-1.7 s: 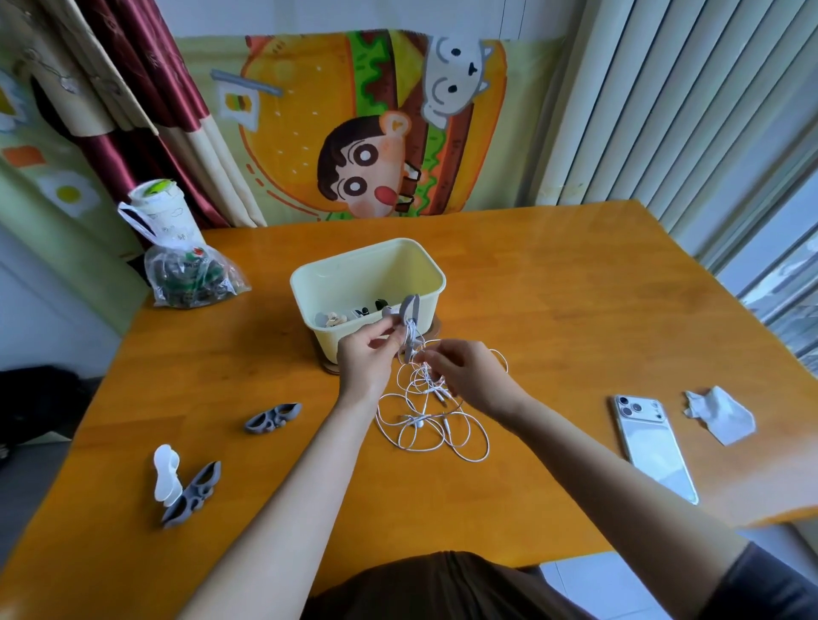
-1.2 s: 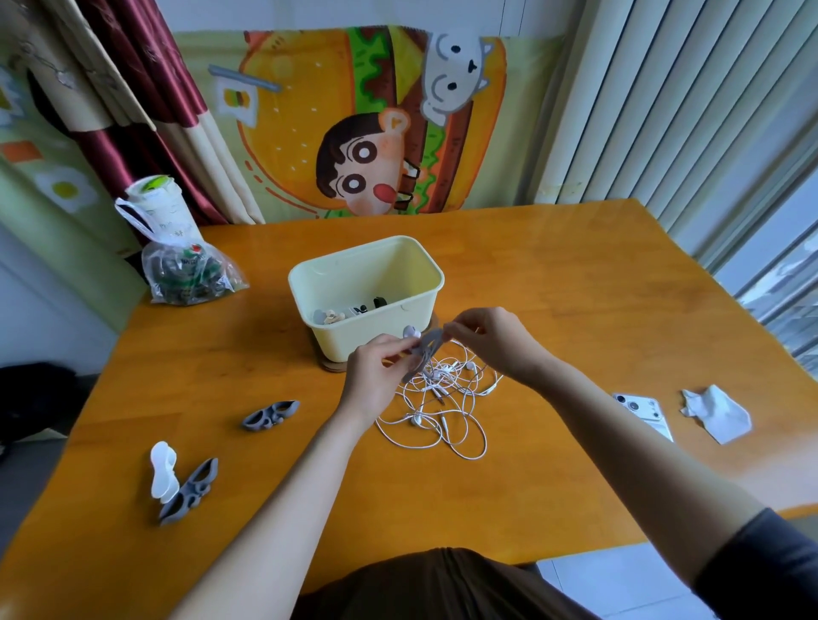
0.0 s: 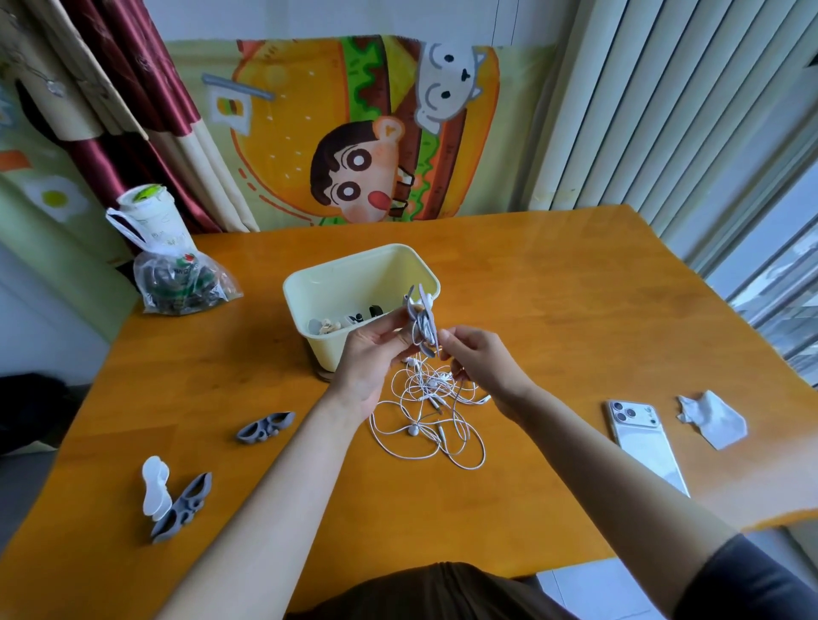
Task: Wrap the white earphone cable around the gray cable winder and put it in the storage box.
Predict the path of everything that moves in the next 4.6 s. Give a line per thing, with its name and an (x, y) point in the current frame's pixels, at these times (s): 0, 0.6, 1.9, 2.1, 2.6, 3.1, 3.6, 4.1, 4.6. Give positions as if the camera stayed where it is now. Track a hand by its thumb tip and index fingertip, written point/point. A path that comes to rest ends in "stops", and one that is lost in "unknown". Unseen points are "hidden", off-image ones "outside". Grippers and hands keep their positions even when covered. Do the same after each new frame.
gray cable winder: (424, 317) (410, 314) (439, 352) (430, 330) (416, 320) (406, 339) (434, 370) (427, 344) (411, 329)
white earphones: (422, 330) (411, 326) (438, 359) (428, 339) (415, 329) (409, 354) (435, 375) (427, 350) (408, 336)
left hand: (422, 329)/(430, 303) (407, 317)/(408, 295) (436, 356)/(446, 331) (425, 342)/(435, 315) (414, 328)/(416, 310) (396, 342)/(395, 329) (428, 367)/(434, 345) (423, 352)/(431, 323) (412, 339)/(413, 320)
right hand: (439, 330)/(435, 352) (428, 350)/(417, 364) (454, 324)/(458, 337) (446, 330)/(443, 355) (439, 352)/(429, 376) (433, 348)/(426, 370) (456, 329)/(454, 335) (443, 337)/(439, 368) (444, 358)/(433, 376)

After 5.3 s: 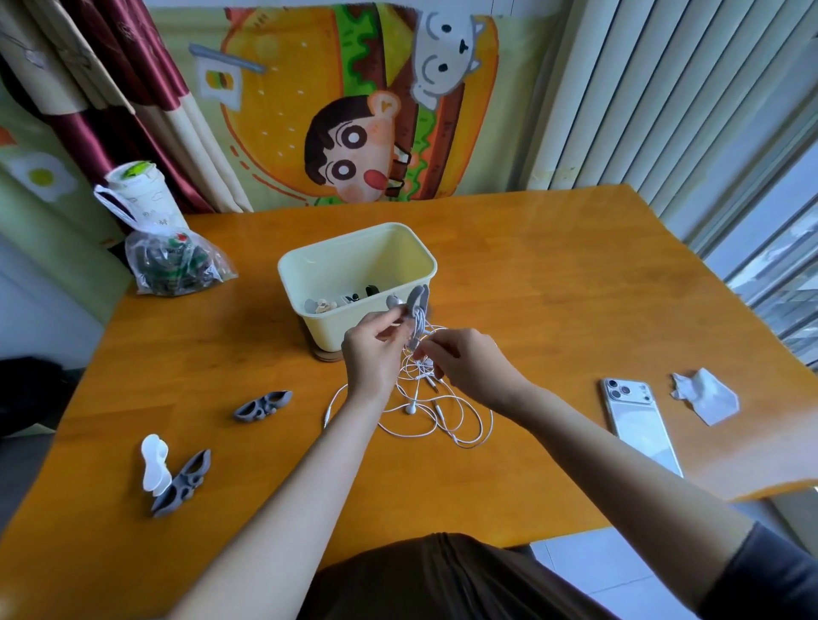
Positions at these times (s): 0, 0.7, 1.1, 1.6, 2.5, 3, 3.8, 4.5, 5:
gray cable winder: (418, 313) (444, 357) (429, 329) (422, 323) (405, 312) (413, 312) (432, 366) (409, 311) (409, 318)
white earphones: (418, 323) (442, 353) (429, 333) (423, 328) (407, 317) (414, 316) (433, 358) (407, 318) (410, 326)
left hand: (407, 319)/(404, 303) (437, 354)/(446, 328) (426, 335)/(430, 310) (422, 329)/(425, 305) (402, 319)/(400, 297) (408, 312)/(405, 293) (424, 364)/(433, 343) (409, 324)/(410, 301) (403, 320)/(402, 303)
right hand: (426, 339)/(418, 360) (454, 313)/(449, 324) (452, 327)/(444, 338) (445, 329)/(438, 344) (432, 342)/(426, 359) (428, 346)/(419, 360) (463, 327)/(464, 335) (433, 345)/(428, 359) (423, 353)/(421, 368)

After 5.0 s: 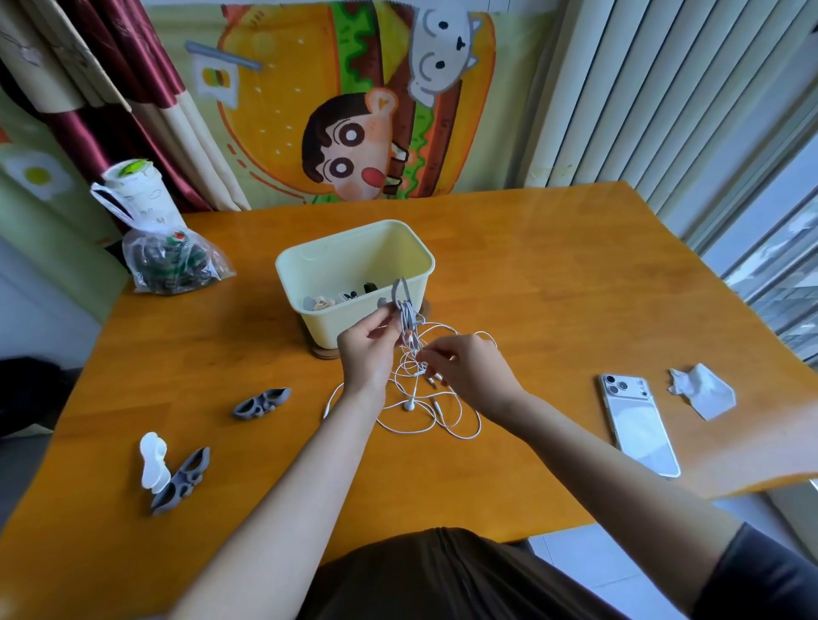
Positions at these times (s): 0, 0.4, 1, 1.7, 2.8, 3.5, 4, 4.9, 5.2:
gray cable winder: (406, 314) (429, 351) (440, 353) (425, 327) (427, 330) (427, 331) (423, 328) (418, 334) (415, 333)
white earphones: (408, 322) (429, 347) (437, 348) (426, 331) (426, 328) (427, 327) (422, 323) stops
left hand: (401, 316)/(400, 299) (427, 347)/(439, 332) (439, 341)/(409, 300) (428, 322)/(431, 317) (417, 319)/(416, 319) (418, 322)/(421, 319) (414, 325)/(418, 314) (414, 337)/(417, 317) (411, 336)/(411, 318)
right hand: (421, 348)/(419, 364) (428, 339)/(437, 341) (441, 328)/(450, 342) (438, 314)/(445, 328) (441, 323)/(445, 322) (438, 328)/(443, 328) (435, 329)/(442, 329) (430, 326)/(434, 329) (435, 319)/(433, 323)

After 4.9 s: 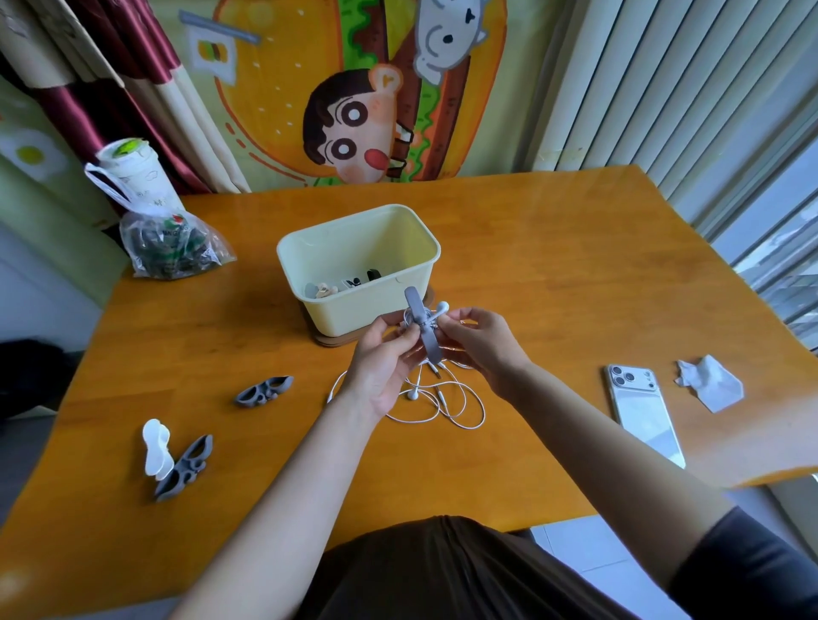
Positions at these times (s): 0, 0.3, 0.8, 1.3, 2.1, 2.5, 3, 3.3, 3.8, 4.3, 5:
gray cable winder: (423, 325) (421, 324) (401, 305) (380, 234) (363, 277) stops
white earphones: (427, 320) (423, 317) (407, 305) (381, 236) (362, 280) (370, 275) stops
tangled white earphones: (433, 390) (433, 390) (433, 390) (433, 390) (433, 390) (433, 390) (444, 372) (463, 366) (473, 344) (456, 346) (446, 348)
left hand: (419, 328)/(423, 307) (417, 326)/(416, 308) (401, 311)/(402, 297) (361, 279)/(358, 263) (334, 302)/(335, 296) (327, 302)/(336, 286) (386, 407)/(382, 398) (377, 404)/(367, 406) (388, 338)/(379, 345) (360, 364)/(371, 377) (412, 320)/(418, 331)
right hand: (437, 317)/(440, 319) (442, 310)/(439, 313) (410, 317)/(421, 308) (385, 248)/(394, 246) (379, 278)/(380, 283) (351, 235)/(349, 228) (414, 398)/(402, 376) (447, 365)/(442, 363) (403, 336)/(402, 350) (456, 267)/(444, 281) (430, 285)/(422, 292)

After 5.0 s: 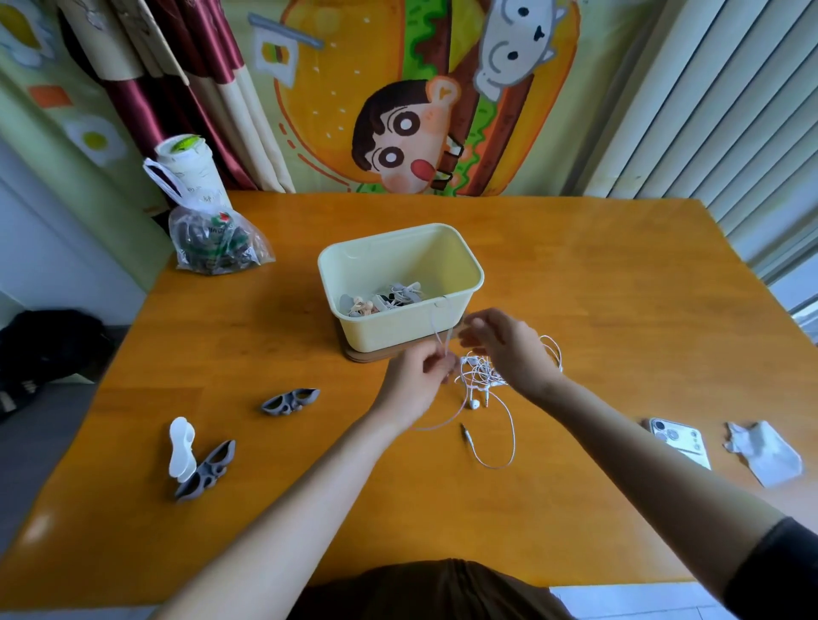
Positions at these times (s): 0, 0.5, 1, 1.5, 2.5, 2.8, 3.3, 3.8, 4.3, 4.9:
tangled white earphones: (478, 380) (473, 384) (485, 382) (488, 379) (473, 392) (473, 392) (489, 373) (468, 384) (475, 396) (476, 396)
left hand: (451, 354)/(457, 369) (414, 318)/(429, 327) (418, 328)/(433, 340) (408, 331)/(429, 311) (452, 323)/(460, 321) (447, 341)/(438, 334) (381, 380)/(395, 379) (389, 368)/(400, 364) (437, 289)/(456, 300) (442, 353)/(434, 373)
right hand: (474, 320)/(464, 326) (471, 342)/(462, 364) (490, 327)/(476, 344) (532, 303)/(513, 313) (457, 355)/(452, 342) (455, 353)/(455, 341) (512, 296)/(504, 289) (505, 261)/(500, 258) (478, 344)/(479, 331) (510, 319)/(510, 326)

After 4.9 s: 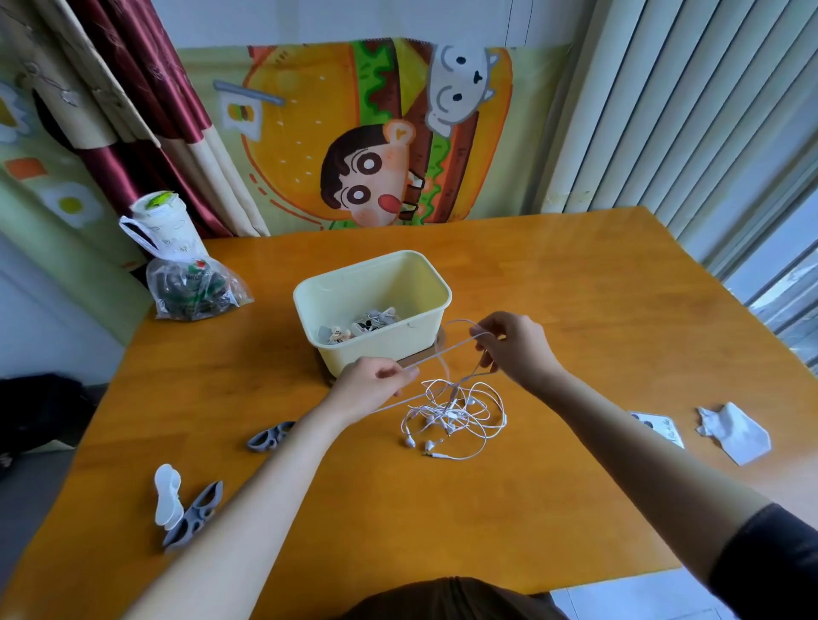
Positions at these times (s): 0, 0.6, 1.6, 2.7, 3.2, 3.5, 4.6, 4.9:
tangled white earphones: (454, 407) (493, 371) (468, 398) (457, 431) (459, 430) (456, 430) (495, 410) (478, 428)
left hand: (415, 367)/(410, 388) (368, 339)/(362, 359) (385, 362)/(394, 380) (445, 332)/(469, 354) (473, 344)/(479, 352) (370, 366)/(380, 370) (384, 350)/(393, 330) (415, 322)/(432, 340)
right hand: (475, 329)/(476, 336) (513, 228)/(509, 262) (450, 300)/(453, 322) (456, 302)/(445, 316) (464, 293)/(458, 304) (478, 311)/(473, 332) (455, 324)/(453, 343) (436, 342)/(445, 354)

